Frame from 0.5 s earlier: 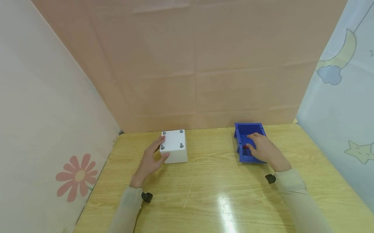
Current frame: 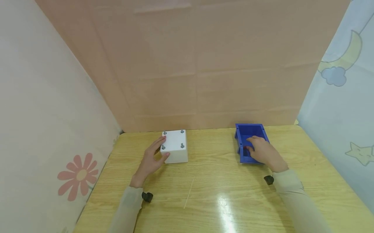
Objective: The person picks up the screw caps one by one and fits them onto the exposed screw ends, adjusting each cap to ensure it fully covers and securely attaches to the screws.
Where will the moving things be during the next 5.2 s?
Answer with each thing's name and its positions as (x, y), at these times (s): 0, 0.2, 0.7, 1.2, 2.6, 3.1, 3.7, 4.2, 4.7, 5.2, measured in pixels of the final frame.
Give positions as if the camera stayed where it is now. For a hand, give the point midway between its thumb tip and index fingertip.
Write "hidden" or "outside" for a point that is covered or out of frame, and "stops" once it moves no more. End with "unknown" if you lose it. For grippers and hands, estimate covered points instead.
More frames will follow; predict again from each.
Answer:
right hand: (251, 145) (251, 146) (251, 147) (252, 148) (252, 151) (253, 149) (252, 143) (252, 141) (250, 140) (246, 139)

